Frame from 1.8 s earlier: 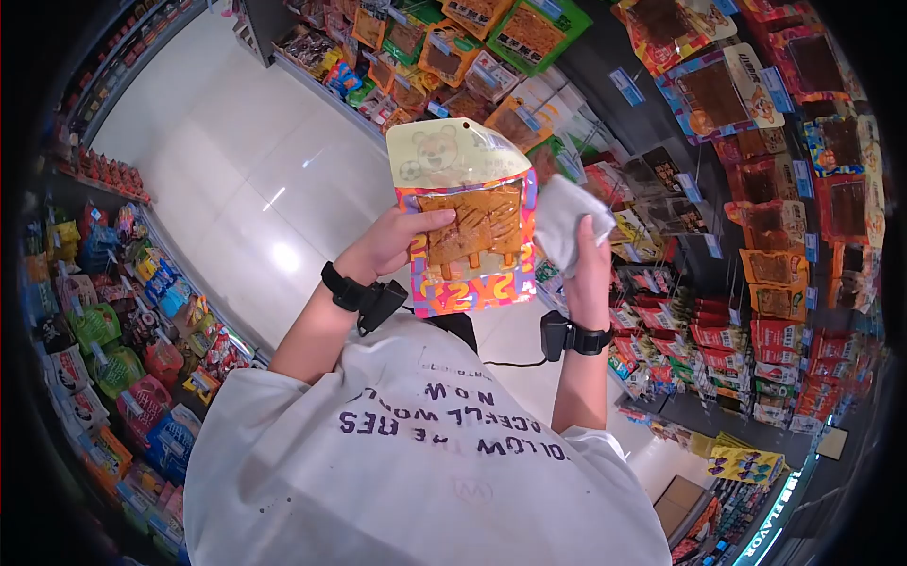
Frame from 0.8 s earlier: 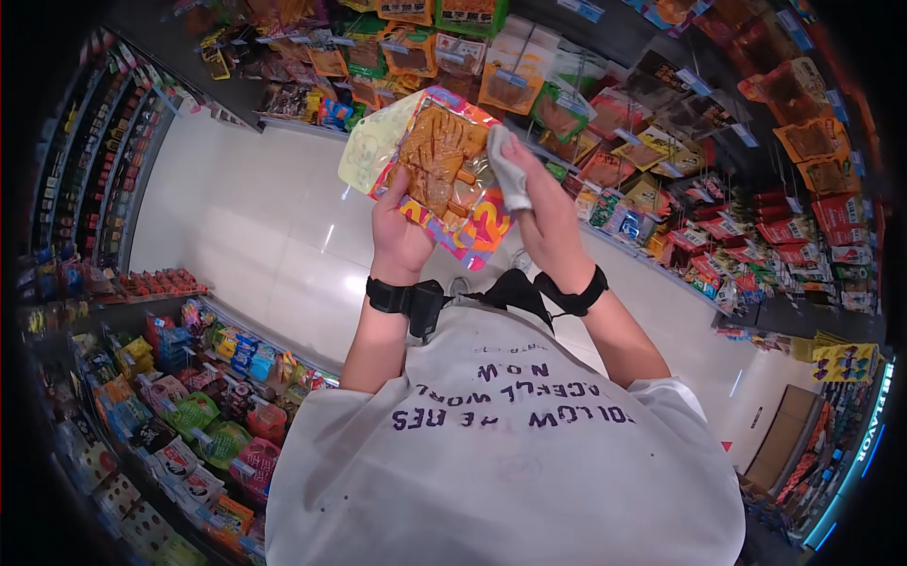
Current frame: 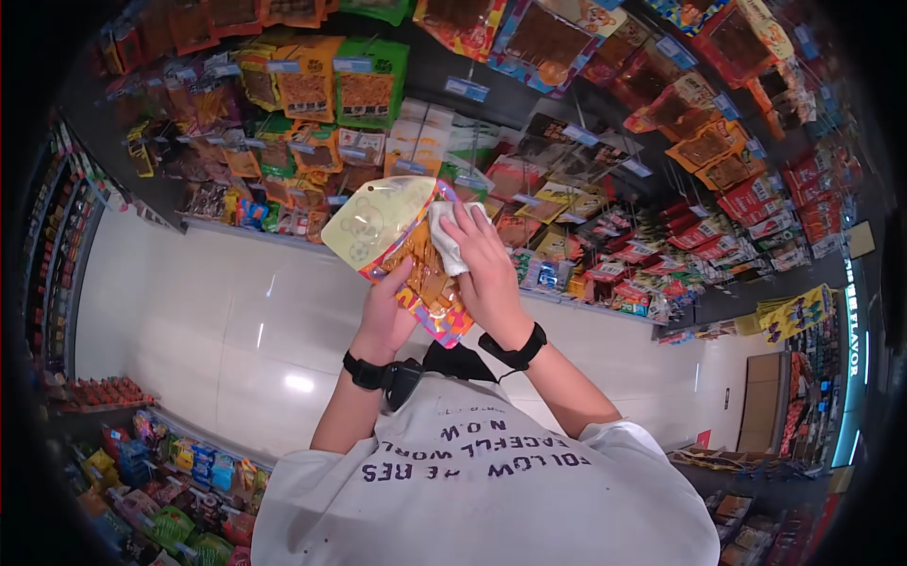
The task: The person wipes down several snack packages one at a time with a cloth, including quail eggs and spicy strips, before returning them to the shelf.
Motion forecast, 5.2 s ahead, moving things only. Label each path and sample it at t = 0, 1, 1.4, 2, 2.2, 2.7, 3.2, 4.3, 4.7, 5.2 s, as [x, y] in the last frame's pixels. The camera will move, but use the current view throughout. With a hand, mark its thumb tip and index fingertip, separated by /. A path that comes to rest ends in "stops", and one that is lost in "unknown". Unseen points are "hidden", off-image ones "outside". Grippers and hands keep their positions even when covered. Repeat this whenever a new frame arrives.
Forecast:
white cloth: [451, 235] [644, 195] [650, 156] [661, 90] [683, 90] [697, 92] [699, 94] [674, 142] [683, 173] [695, 211]
multicolored tofu skewer snack packet: [407, 255] [588, 171] [598, 135] [584, 104] [594, 103] [621, 100] [617, 102] [612, 67] stops
red shredded spicy snack packet: hidden [696, 97] [696, 97] [696, 97] [696, 97] [696, 97] [696, 97] [690, 107] [715, 131] [720, 159]
left hand: [402, 255]/[419, 239] [583, 166]/[577, 162] [600, 126]/[598, 130] [589, 84]/[587, 87] [600, 86]/[593, 87] [633, 81]/[625, 77] [633, 75]/[627, 72] [653, 123]/[649, 120] [670, 130]/[663, 134] [676, 167]/[670, 160]
right hand: [463, 270]/[443, 228] [630, 194]/[627, 181] [642, 155]/[637, 147] [662, 103]/[666, 84] [680, 95]/[684, 80] [697, 100]/[701, 82] [699, 105]/[703, 91] [681, 145]/[674, 138] [689, 175]/[684, 167] [698, 212]/[693, 205]

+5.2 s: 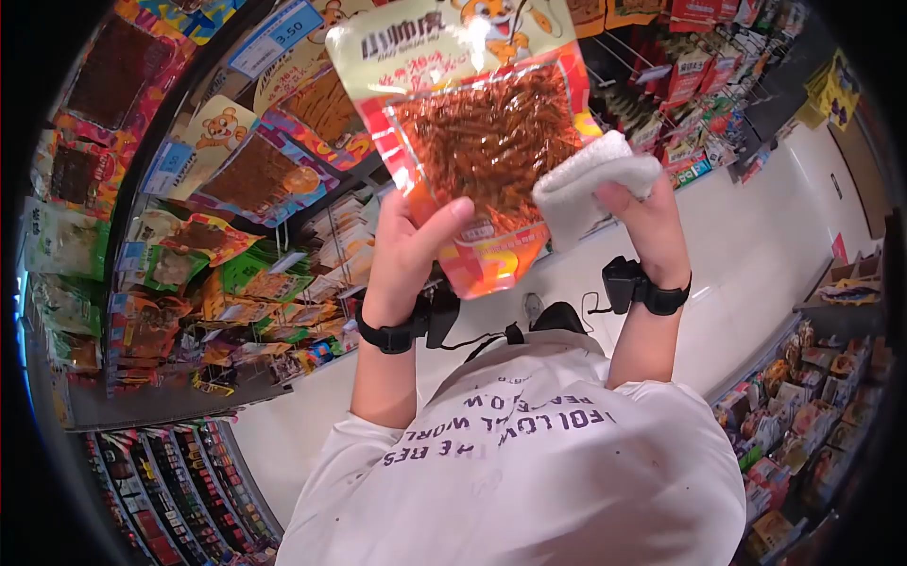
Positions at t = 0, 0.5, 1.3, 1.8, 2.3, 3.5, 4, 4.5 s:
white cloth: [591, 185] [572, 380] [688, 408] [718, 449] [682, 459] [685, 393] [707, 368] [703, 411]
red shredded spicy snack packet: [471, 139] [473, 384] [674, 504] [786, 464] [740, 452] [684, 463] [741, 467] [721, 464]
left hand: [460, 196]/[461, 165] [473, 337]/[501, 324] [667, 443]/[674, 408] [685, 431]/[714, 392] [645, 459]/[656, 422] [601, 476]/[611, 439] [645, 488]/[644, 432] [636, 462]/[646, 429]
right hand: [595, 187]/[584, 170] [576, 386]/[572, 374] [696, 414]/[690, 408] [716, 448]/[722, 454] [682, 461]/[677, 474] [686, 406]/[676, 385] [699, 397]/[699, 366] [702, 414]/[711, 407]

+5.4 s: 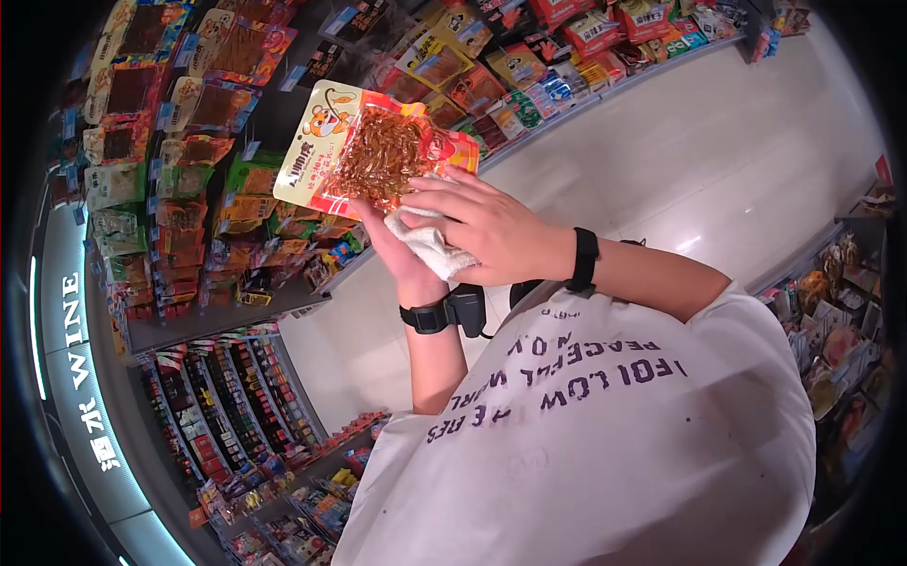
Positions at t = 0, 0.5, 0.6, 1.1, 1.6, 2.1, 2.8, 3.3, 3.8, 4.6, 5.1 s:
white cloth: [429, 242] [438, 210] [451, 164] [437, 175] [413, 193] [473, 144] [473, 191] [471, 135] [437, 153] [397, 144] [420, 108]
red shredded spicy snack packet: [376, 156] [389, 144] [399, 146] [379, 177] [356, 186] [423, 161] [395, 151] [459, 152] [440, 138] [427, 146] [356, 88]
left hand: [353, 199]/[376, 163] [366, 196]/[401, 153] [379, 198]/[419, 156] [370, 210]/[406, 168] [349, 220]/[391, 169] [436, 195]/[410, 171] [396, 181]/[416, 153] [486, 190]/[478, 156] [465, 186]/[455, 149] [460, 206]/[458, 176] [434, 148]/[383, 105]
right hand: [451, 262]/[414, 234] [464, 218]/[419, 207] [476, 179]/[432, 159] [470, 185]/[414, 162] [451, 207]/[400, 173] [474, 183]/[458, 158] [501, 195]/[454, 176] [492, 139]/[453, 112] [460, 169]/[412, 149] [434, 154]/[374, 135] [410, 143]/[403, 108]

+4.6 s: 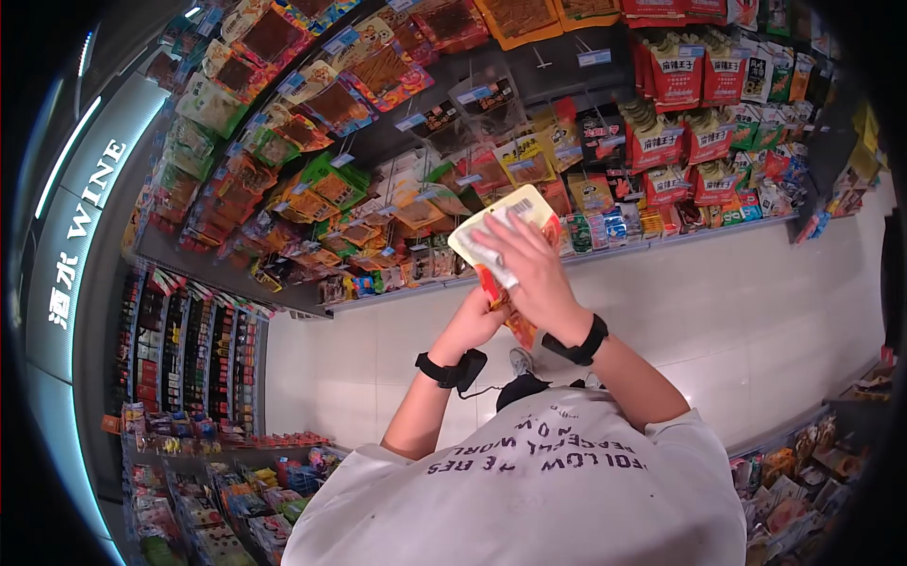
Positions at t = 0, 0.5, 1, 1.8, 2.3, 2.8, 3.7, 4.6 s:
white cloth: [492, 248] [515, 221] [504, 108] [403, 31] [404, 18] [408, 17] [546, 7] [570, 27]
red shredded spicy snack packet: [507, 255] [488, 190] [474, 133] [437, 49] [442, 39] [447, 40] [440, 32] [440, 32]
left hand: [508, 310]/[517, 286] [512, 259]/[489, 204] [435, 127]/[434, 112] [402, 45]/[407, 39] [403, 31]/[407, 24] [406, 34]/[411, 28] [420, 55]/[417, 38] [513, 28]/[514, 30]
right hand: [514, 267]/[480, 233] [496, 247]/[501, 213] [479, 114]/[476, 110] [414, 35]/[402, 27] [412, 21]/[399, 17] [417, 20]/[404, 16] [545, 8]/[537, 2] [572, 29]/[565, 24]

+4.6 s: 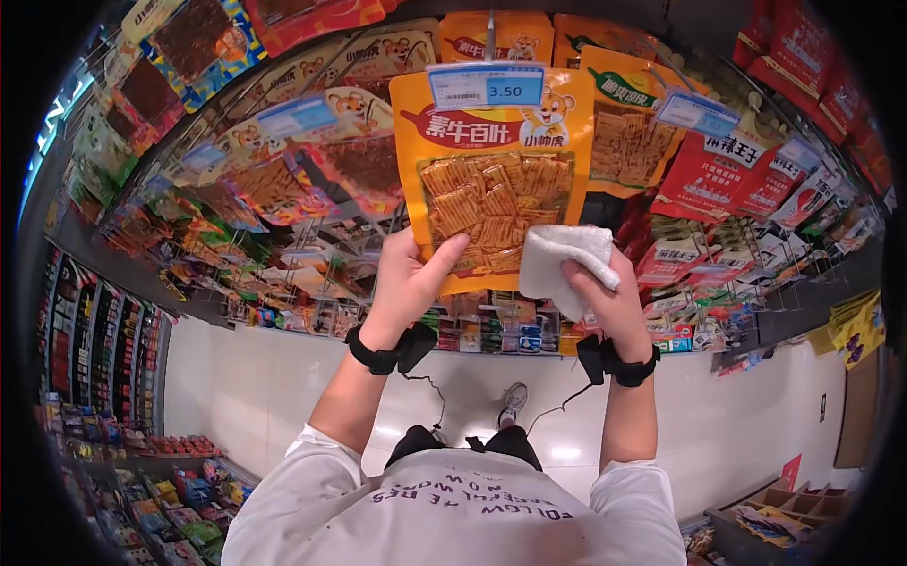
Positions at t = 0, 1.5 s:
white cloth: [564, 263] [298, 519]
orange soy tripe snack packet: [493, 177] [285, 534]
left hand: [464, 241]/[468, 228] [292, 534]/[297, 516]
right hand: [565, 272]/[559, 247] [310, 526]/[285, 511]

